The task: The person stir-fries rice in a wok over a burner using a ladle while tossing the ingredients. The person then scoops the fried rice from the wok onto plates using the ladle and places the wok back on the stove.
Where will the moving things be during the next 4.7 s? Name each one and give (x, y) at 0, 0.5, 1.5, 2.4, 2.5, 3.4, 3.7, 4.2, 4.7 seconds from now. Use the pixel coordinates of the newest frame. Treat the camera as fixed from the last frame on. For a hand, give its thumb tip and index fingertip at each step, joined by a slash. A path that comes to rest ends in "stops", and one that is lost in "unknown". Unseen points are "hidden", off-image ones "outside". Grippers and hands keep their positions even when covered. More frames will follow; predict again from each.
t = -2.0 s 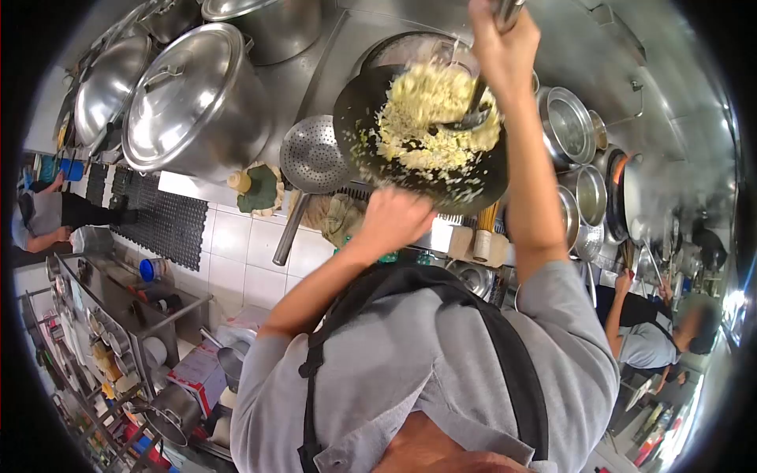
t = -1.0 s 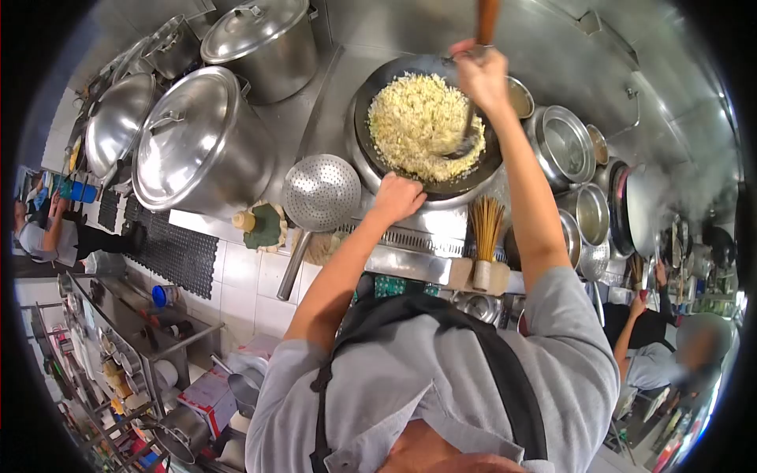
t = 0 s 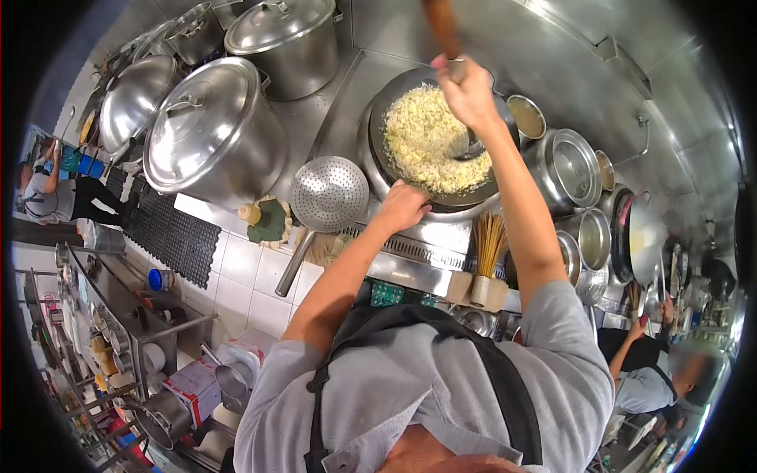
black wok: (444, 135) (440, 136) (423, 190) (424, 182) (441, 153) (443, 136) stops
metal ladle with wooden handle: (459, 80) (516, 131) (489, 130) (493, 117) (449, 120) (501, 97) (469, 178) (469, 193) (449, 167)
olive green folded cloth: (334, 250) (334, 250) (334, 250) (334, 250) (334, 250) (341, 253) (348, 259) (340, 269) (334, 273)
left hand: (428, 209)/(420, 206) (431, 212)/(421, 209) (409, 265)/(402, 265) (423, 254)/(413, 250) (430, 233)/(420, 230) (349, 270)/(339, 233) (341, 263)/(333, 235) (329, 248)/(349, 247) (323, 254)/(344, 256)
right hand: (440, 68)/(441, 64) (518, 109)/(515, 109) (482, 70)/(478, 80) (483, 65)/(481, 71) (431, 97)/(435, 100) (489, 72)/(485, 73) (463, 160)/(457, 163) (466, 224)/(477, 194) (444, 160)/(450, 144)

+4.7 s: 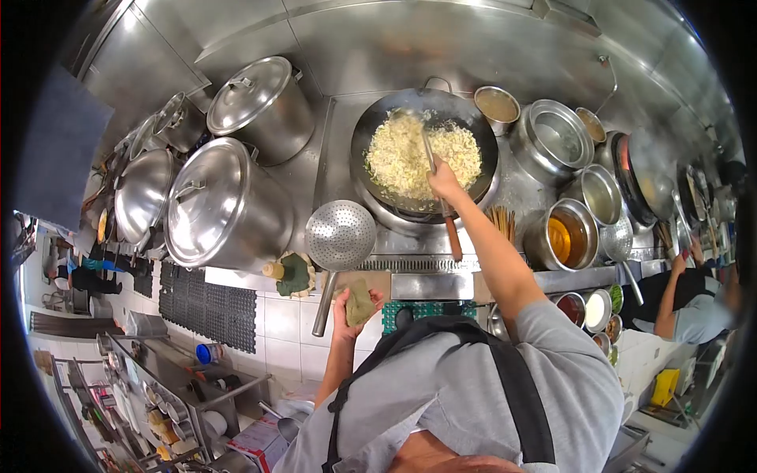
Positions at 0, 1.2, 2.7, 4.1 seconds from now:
black wok: (425, 150) (413, 165) (419, 169) (424, 152)
metal ladle with wooden handle: (436, 177) (453, 228) (452, 214) (499, 181)
olive green folded cloth: (358, 303) (407, 234) (410, 259) (389, 265)
left hand: (345, 289)/(365, 286) (419, 224)/(422, 224) (415, 247)/(419, 242) (387, 253)/(397, 254)
right hand: (429, 173)/(430, 157) (462, 252)/(459, 223) (462, 234)/(457, 201) (503, 192)/(504, 170)

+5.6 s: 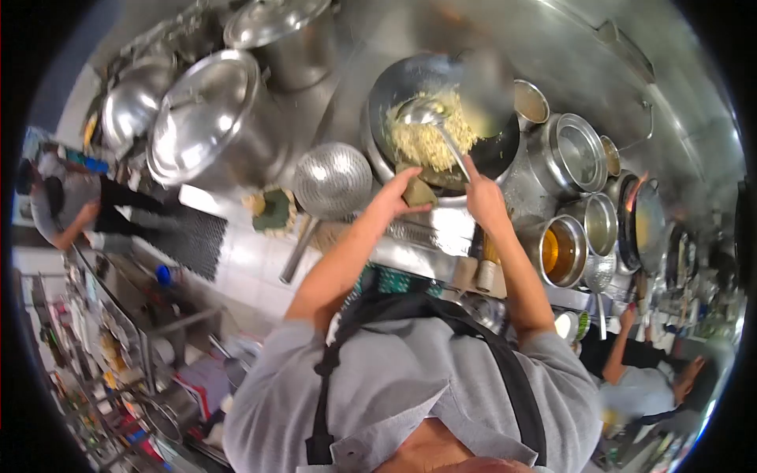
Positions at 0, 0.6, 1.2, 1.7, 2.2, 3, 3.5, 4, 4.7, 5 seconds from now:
black wok: (444, 121) (430, 136) (430, 147) (424, 155) (434, 138) (439, 128) (444, 121) stops
metal ladle with wooden handle: (464, 168) (469, 186) (463, 198) (462, 223) (461, 218) (479, 213) (477, 173) (472, 161) (481, 178) (487, 184)
olive green folded cloth: (415, 189) (405, 226) (395, 236) (397, 240) (421, 205) (415, 196) (343, 260) (335, 266) (373, 236) (419, 194)
left hand: (418, 168)/(422, 175) (411, 216)/(414, 209) (403, 231)/(406, 221) (405, 225)/(408, 217) (423, 193)/(426, 194) (422, 189)/(423, 189) (347, 245)/(355, 244) (338, 255)/(342, 249) (364, 217)/(381, 219) (412, 168)/(424, 181)
right hand: (470, 186)/(473, 154) (473, 212)/(479, 181) (467, 225)/(473, 191) (473, 246)/(473, 210) (475, 248)/(473, 207) (488, 247)/(493, 214) (477, 180)/(476, 181) (461, 150)/(459, 149) (475, 177)/(474, 179) (483, 178)/(493, 161)

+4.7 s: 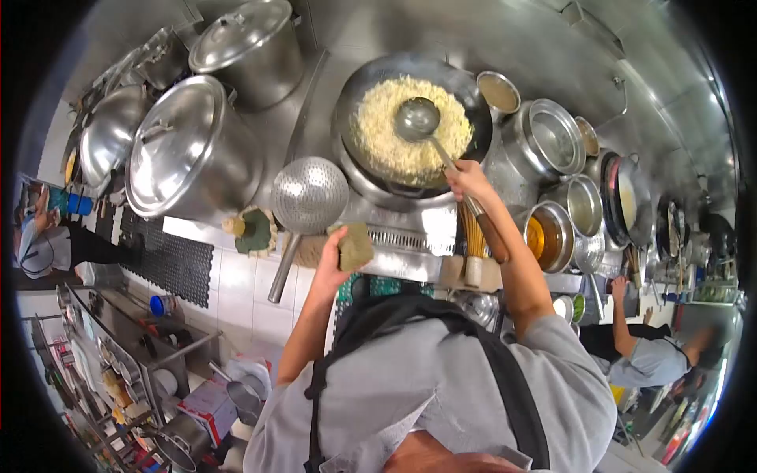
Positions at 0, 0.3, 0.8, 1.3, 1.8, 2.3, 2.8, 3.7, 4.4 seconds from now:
black wok: (414, 122) (414, 122) (400, 143) (406, 143) (401, 147) (409, 134) (408, 146) (409, 127) (409, 127)
metal ladle with wooden handle: (455, 175) (463, 181) (453, 242) (445, 240) (437, 226) (435, 197) (438, 186) (485, 206) (484, 207)
olive green folded cloth: (354, 246) (394, 199) (384, 213) (387, 217) (391, 216) (392, 216) (387, 240) (330, 296) (333, 285)
left hand: (342, 229)/(360, 229) (385, 173)/(399, 185) (387, 197)/(389, 200) (393, 203)/(395, 204) (393, 205)/(397, 206) (396, 207)/(399, 204) (390, 229)/(396, 226) (330, 285)/(337, 282) (338, 274)/(344, 269)
right hand: (449, 175)/(449, 177) (458, 175)/(466, 156) (459, 253)/(458, 218) (451, 256)/(452, 219) (451, 251)/(445, 211) (442, 219)/(443, 183) (440, 204)/(447, 173) (498, 232)/(492, 202) (491, 224)/(490, 200)

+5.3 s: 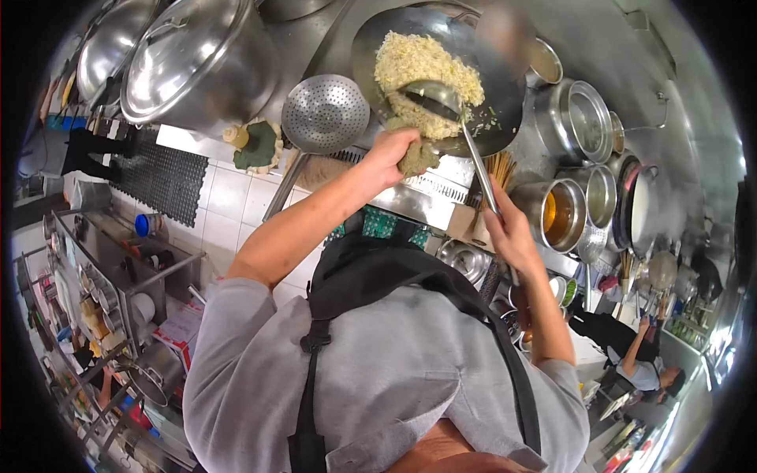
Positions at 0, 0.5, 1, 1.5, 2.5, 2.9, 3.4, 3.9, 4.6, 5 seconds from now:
black wok: (438, 82) (448, 81) (439, 85) (452, 70) (460, 61) (460, 61) (460, 61) (460, 61) (451, 67) (438, 82)
metal ladle with wooden handle: (481, 175) (470, 170) (466, 182) (468, 163) (502, 136) (492, 107) (541, 120) (488, 127) (472, 151) (482, 125)
olive green folded cloth: (414, 151) (420, 155) (402, 177) (419, 148) (402, 152) (341, 191) (323, 206) (386, 160) (424, 136) (399, 174)
left hand: (421, 138)/(423, 136) (423, 145)/(426, 145) (409, 164)/(415, 159) (424, 136)/(428, 137) (412, 137)/(416, 136) (347, 173)/(354, 172) (322, 191)/(337, 189) (380, 137)/(395, 143) (430, 126)/(432, 127) (405, 165)/(408, 154)
right hand: (490, 212)/(493, 180) (471, 193)/(480, 158) (476, 212)/(481, 170) (475, 185)/(480, 143) (499, 142)/(510, 123) (485, 98)/(485, 105) (539, 129)/(537, 114) (487, 123)/(483, 122) (469, 176)/(483, 145) (484, 162)/(490, 125)

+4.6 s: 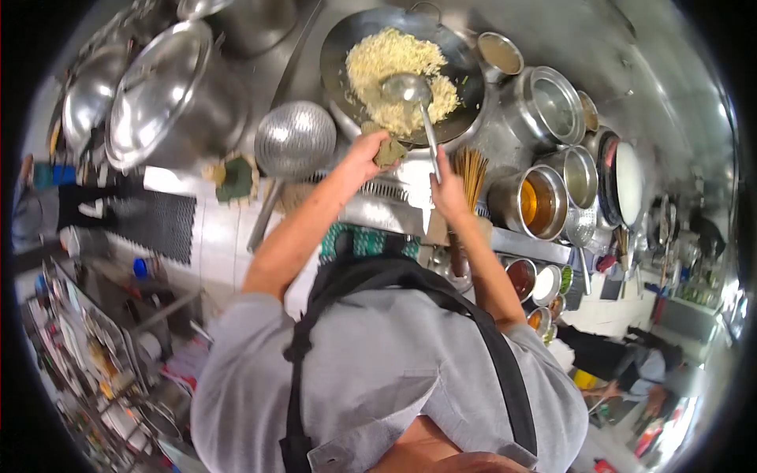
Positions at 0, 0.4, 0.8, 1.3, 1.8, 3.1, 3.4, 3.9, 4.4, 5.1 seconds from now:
black wok: (402, 77) (393, 93) (389, 92) (398, 82) (394, 93) (407, 72) stops
metal ladle with wooden handle: (434, 154) (440, 127) (430, 170) (429, 142) (430, 131) (450, 87) (452, 107) (492, 106) (446, 133) (439, 151)
olive green folded cloth: (386, 148) (368, 188) (380, 150) (385, 159) (369, 192) (306, 214) (306, 220) (305, 229) (323, 202) (386, 144)
left hand: (389, 137)/(393, 138) (371, 179)/(373, 167) (388, 141)/(389, 141) (391, 151)/(393, 148) (376, 181)/(380, 176) (307, 199)/(315, 197) (303, 203)/(310, 201) (303, 213)/(316, 212) (319, 187)/(331, 185) (390, 131)/(394, 133)
right hand: (436, 179)/(444, 146) (448, 163)/(448, 125) (441, 193)/(437, 157) (441, 169)/(442, 133) (438, 160)/(443, 124) (444, 88)/(446, 92) (442, 101)/(443, 105) (496, 121)/(489, 109) (451, 130)/(446, 133) (437, 185)/(450, 154)

